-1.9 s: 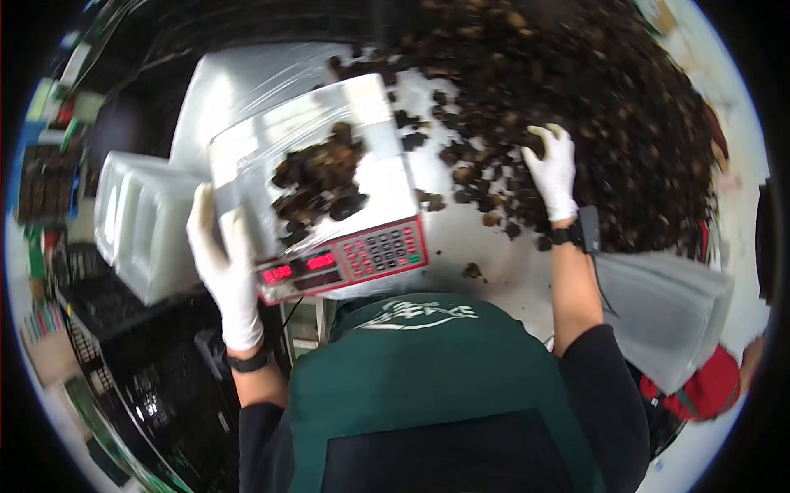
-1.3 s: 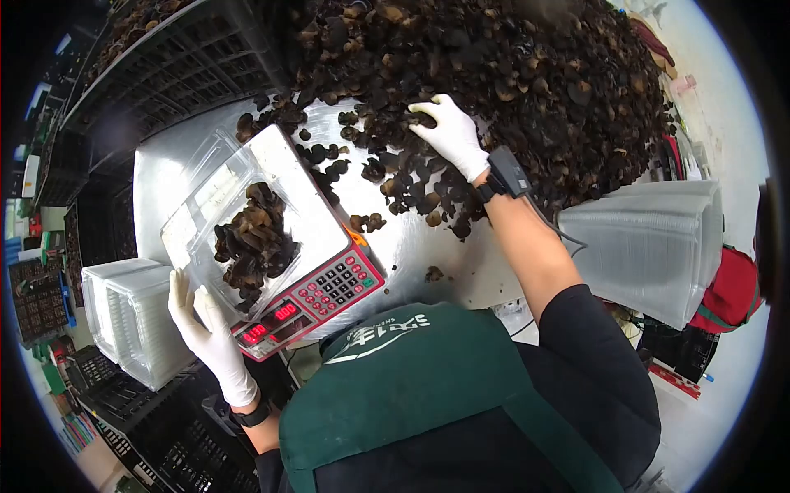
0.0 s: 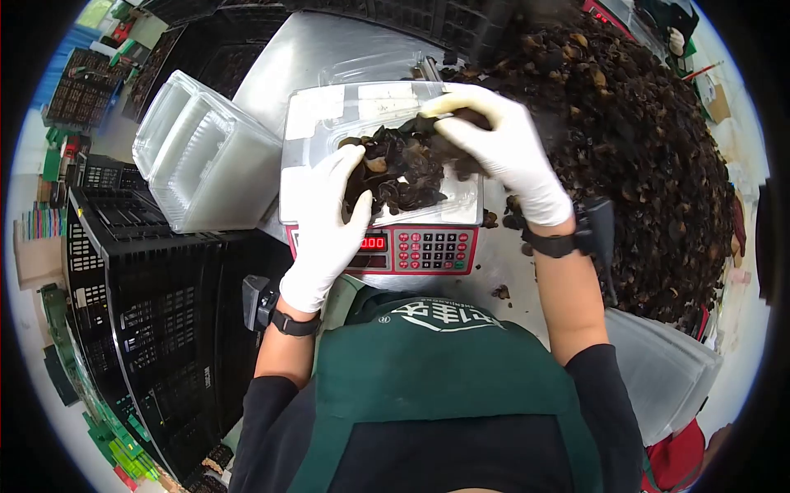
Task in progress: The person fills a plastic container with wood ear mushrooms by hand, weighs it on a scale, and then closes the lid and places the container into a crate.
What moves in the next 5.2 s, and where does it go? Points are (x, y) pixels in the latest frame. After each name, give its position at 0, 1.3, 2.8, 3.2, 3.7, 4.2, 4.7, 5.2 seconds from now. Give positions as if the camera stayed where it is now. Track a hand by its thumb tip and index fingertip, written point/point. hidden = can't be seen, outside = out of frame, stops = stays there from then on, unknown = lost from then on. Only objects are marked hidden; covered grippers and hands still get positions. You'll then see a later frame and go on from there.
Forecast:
clear plastic clamshell container: (393, 163) (381, 158) (400, 157) (409, 158) (362, 220) (178, 289) (121, 326) hidden
left hand: (364, 195)/(362, 150) (334, 96)/(315, 75) (351, 209)/(331, 165) (356, 219)/(329, 169) (250, 308)/(183, 205) (115, 369)/(91, 319) (109, 326)/(115, 319) (216, 172)/(208, 160)
right hand: (442, 128)/(435, 107) (586, 180)/(584, 162) (474, 179)/(473, 193) (477, 178)/(467, 193) (450, 254)/(444, 266) (428, 206)/(412, 199) (507, 179)/(490, 181) (541, 239)/(535, 229)

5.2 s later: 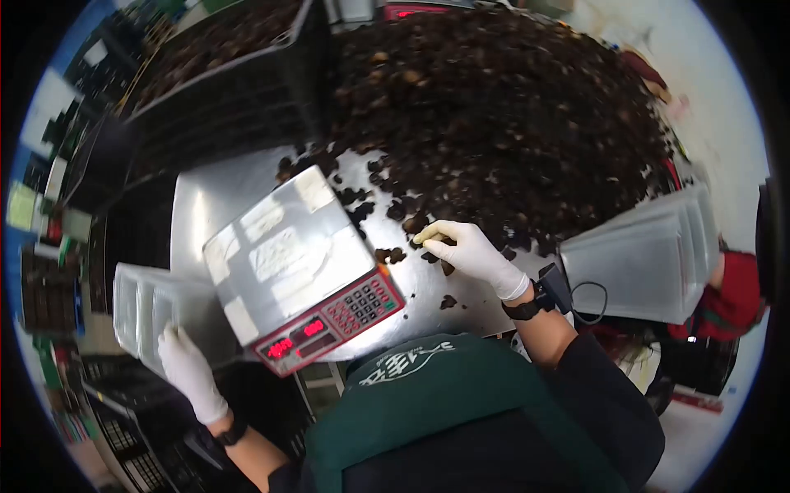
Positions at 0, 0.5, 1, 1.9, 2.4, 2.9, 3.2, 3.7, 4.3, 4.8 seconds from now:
clear plastic clamshell container: hidden (147, 297) (273, 239) (282, 268) (275, 269) (280, 264) (285, 263) (287, 261) (278, 268) (279, 271)
handful of wood ear mushrooms: hidden hidden (460, 149) (318, 209) (293, 272) (293, 272) (293, 272) (293, 272) hidden hidden
handful of wood ear mushrooms: hidden hidden hidden hidden hidden hidden (495, 150) (431, 180) (278, 276) hidden
left hand: (179, 329)/(170, 324) (155, 332)/(151, 333) (286, 299)/(280, 286) (262, 305)/(238, 279) (267, 309)/(237, 277) (272, 310)/(242, 278) (271, 309)/(245, 276) (271, 310)/(250, 276) (269, 315)/(239, 280) (213, 299)/(186, 278)
right hand: (426, 245)/(419, 239) (505, 72)/(515, 44) (453, 151)/(456, 138) (283, 215)/(273, 210) (319, 227)/(285, 199) (471, 155)/(467, 124) (486, 143)/(489, 137) (431, 142)/(410, 149) (294, 293)/(247, 254) (404, 206)/(396, 194)

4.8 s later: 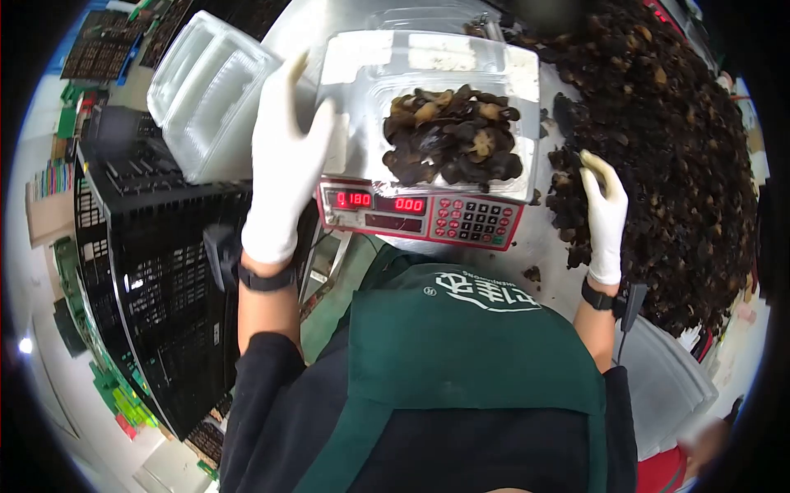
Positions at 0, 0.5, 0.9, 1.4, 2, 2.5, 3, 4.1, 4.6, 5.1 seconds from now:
clear plastic clamshell container: (447, 129) (437, 120) (453, 131) (457, 126) (467, 150) (81, 316) (121, 318) hidden hidden hidden
clear plastic clamshell container: hidden hidden hidden hidden hidden hidden hidden (489, 43) (491, 120) (457, 115)
handful of wood ear mushrooms: hidden hidden hidden hidden hidden hidden hidden (632, 148) (637, 165) (426, 126)
left hand: (324, 102)/(303, 55) (368, 30)/outside (363, 179)/(401, 146) (391, 176)/(379, 125) (379, 239)/(355, 169) (86, 356)/(70, 309) (135, 319)/(130, 320) (418, 158)/(438, 141) (395, 164)/(405, 122) (408, 162)/(391, 97)
right hand: (586, 171)/(586, 153) (487, 194)/(489, 177) (545, 180)/(555, 150) (538, 162)/(530, 132) (539, 205)/(540, 151) (441, 260)/(437, 139) (544, 183)/(521, 146) (631, 150)/(646, 139) (668, 151)/(651, 133) (437, 143)/(440, 83)

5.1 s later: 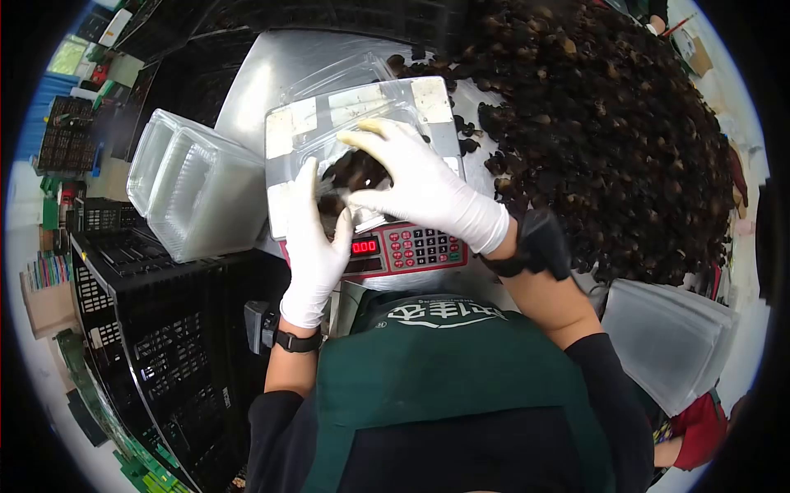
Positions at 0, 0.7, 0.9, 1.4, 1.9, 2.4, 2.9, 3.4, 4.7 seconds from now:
clear plastic clamshell container: (364, 160) (367, 159) (369, 162) (379, 152) (374, 163) (374, 163) (362, 170) (377, 158) (381, 155)
handful of wood ear mushrooms: (355, 175) (373, 171) (373, 171) (373, 171) hidden hidden hidden hidden hidden
handful of wood ear mushrooms: hidden hidden (566, 156) (588, 145) (388, 133) (386, 163) hidden hidden hidden
left hand: (344, 210)/(313, 160) (344, 211)/(321, 160) (343, 213)/(320, 160) (334, 213)/(309, 162) (312, 194)/(270, 132) (329, 199)/(292, 140) (290, 101)/(264, 59) (296, 95)/(278, 73) (366, 209)/(335, 143)
right hand: (359, 188)/(348, 137) (541, 179)/(557, 141) (557, 154)/(566, 138) (592, 125)/(590, 123) (381, 123)/(374, 110) (450, 103)/(426, 94) (401, 185)/(373, 152) (350, 184)/(334, 171) (402, 126)/(405, 111)

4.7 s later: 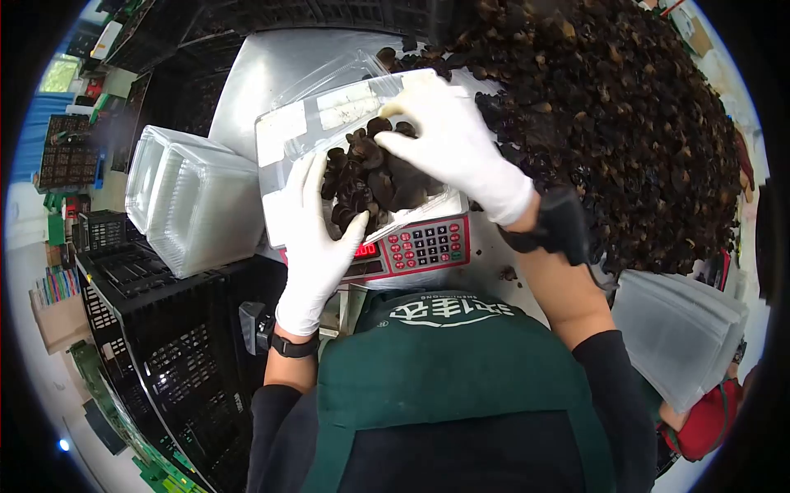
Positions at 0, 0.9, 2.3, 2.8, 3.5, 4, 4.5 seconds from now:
clear plastic clamshell container: (370, 160) (374, 163) (385, 174) (386, 170) (352, 192) (131, 411) hidden
left hand: (360, 215)/(321, 152) (259, 130)/(241, 90) (340, 241)/(316, 192) (315, 238)/(284, 194) (287, 254)/(261, 218) (131, 437)/(122, 423) (144, 359)/(119, 341)
right hand: (391, 127)/(393, 111) (500, 140)/(474, 142) (456, 184)/(441, 152) (472, 161)/(449, 144) (409, 222)/(400, 221) (378, 237)/(367, 233) (428, 221)/(410, 217)

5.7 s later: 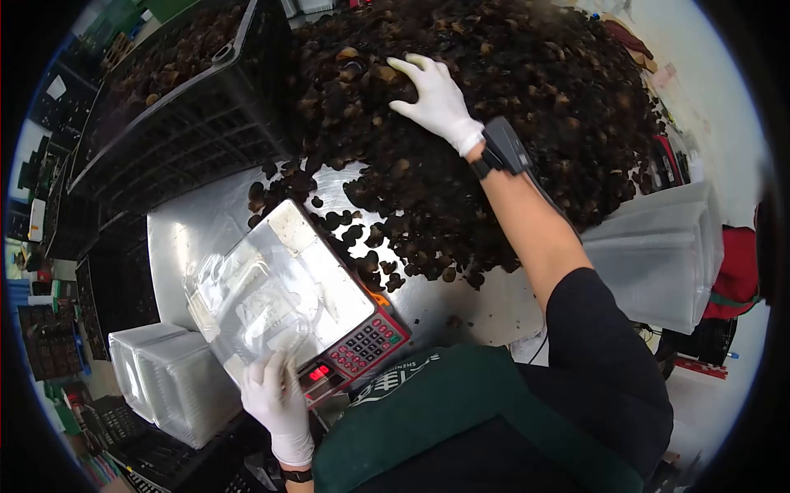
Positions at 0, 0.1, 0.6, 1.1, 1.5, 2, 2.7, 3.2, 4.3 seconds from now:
clear plastic clamshell container: (262, 302) (265, 301) (268, 294) (277, 309) (267, 310) (278, 303) (277, 310) (270, 318) (284, 294)
handful of wood ear mushrooms: hidden hidden (406, 108) (316, 185) (276, 332) (295, 310) (295, 310) hidden hidden
handful of wood ear mushrooms: hidden hidden hidden hidden hidden hidden (384, 135) (268, 328) hidden
left hand: (287, 359)/(282, 353) (297, 358)/(291, 349) (268, 374)/(248, 355) (276, 352)/(234, 329) (289, 351)/(227, 332) (287, 360)/(238, 328) (245, 371)/(205, 358) (266, 364)/(218, 339) (193, 298)/(168, 286)
right hand: (398, 102)/(396, 68) (371, 108)/(360, 55) (399, 114)/(400, 100) (303, 209)/(289, 205) (285, 349)/(235, 327) (364, 118)/(349, 69) (377, 133)/(366, 129) (280, 336)/(256, 330) (319, 312)/(297, 307)

